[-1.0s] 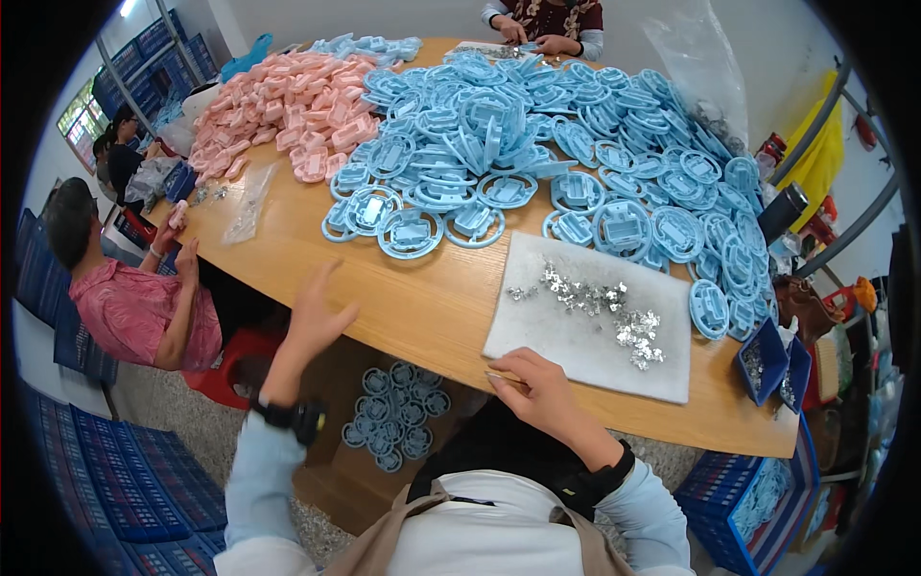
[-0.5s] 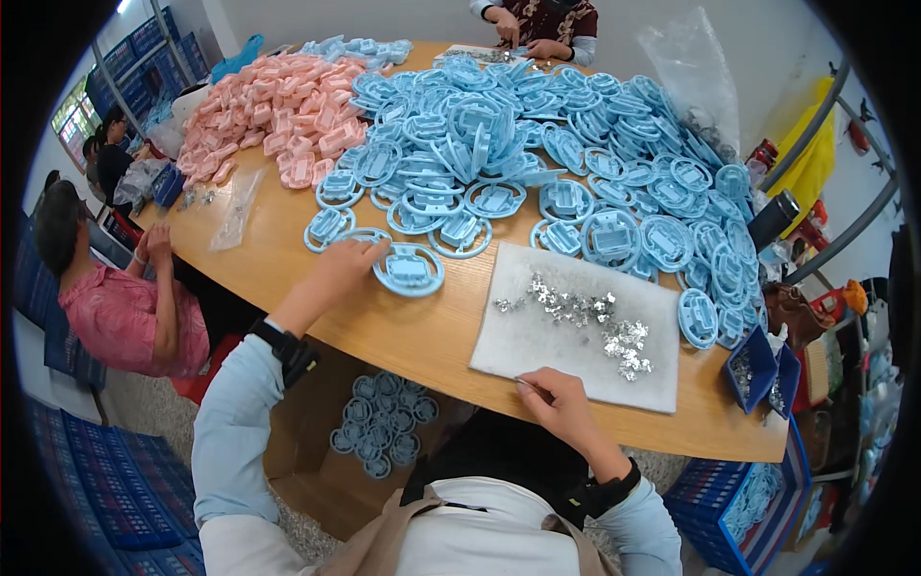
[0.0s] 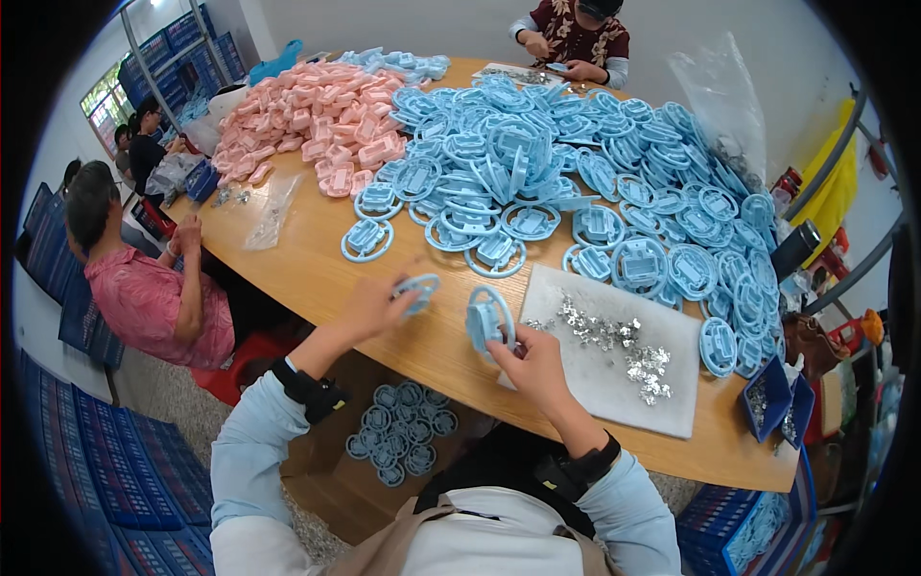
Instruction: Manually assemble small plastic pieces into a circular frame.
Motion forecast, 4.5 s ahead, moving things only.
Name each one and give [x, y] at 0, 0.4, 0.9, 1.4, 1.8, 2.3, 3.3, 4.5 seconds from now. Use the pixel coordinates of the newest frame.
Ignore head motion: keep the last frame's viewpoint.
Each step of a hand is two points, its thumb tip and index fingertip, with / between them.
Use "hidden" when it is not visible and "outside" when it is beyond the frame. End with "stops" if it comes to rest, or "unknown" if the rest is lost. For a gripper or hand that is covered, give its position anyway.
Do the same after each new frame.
light blue circular plastic frame: [489, 323] [465, 333] stops
light blue circular plastic frame: [414, 295] [400, 307] stops
light blue circular plastic frame: [460, 230] [460, 230] [439, 254] [417, 288] [417, 288] [420, 287] [437, 282] [437, 282]
light blue circular plastic frame: [530, 220] [530, 220] [530, 220] [533, 221] [499, 274] [513, 310] [579, 395] [580, 392]
left hand: [415, 293]/[418, 263] [416, 259]/[422, 225] [419, 263]/[413, 241] [389, 261]/[377, 235] [392, 221]/[395, 211] [401, 265]/[398, 252] [520, 370]/[519, 354] [579, 366]/[581, 359]
right hand: [488, 348]/[491, 338] [486, 354]/[508, 317] [554, 358]/[559, 338] [550, 252]/[547, 242] [517, 269]/[519, 280] [545, 305]/[543, 315] [551, 330]/[549, 322] [596, 376]/[599, 371]

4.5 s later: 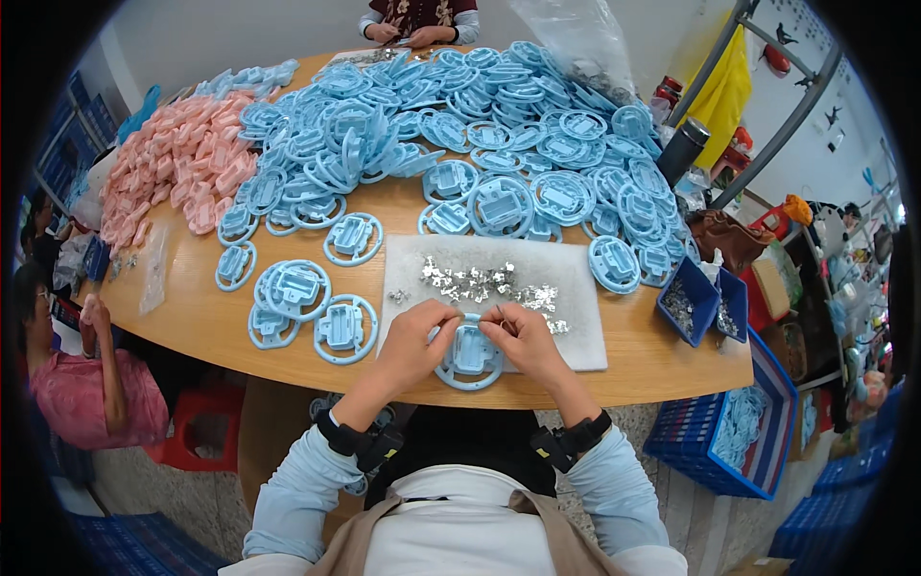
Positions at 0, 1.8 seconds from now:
left hand: [456, 326]/[457, 319] [472, 374]/[464, 324]
right hand: [481, 331]/[484, 324] [490, 365]/[490, 323]

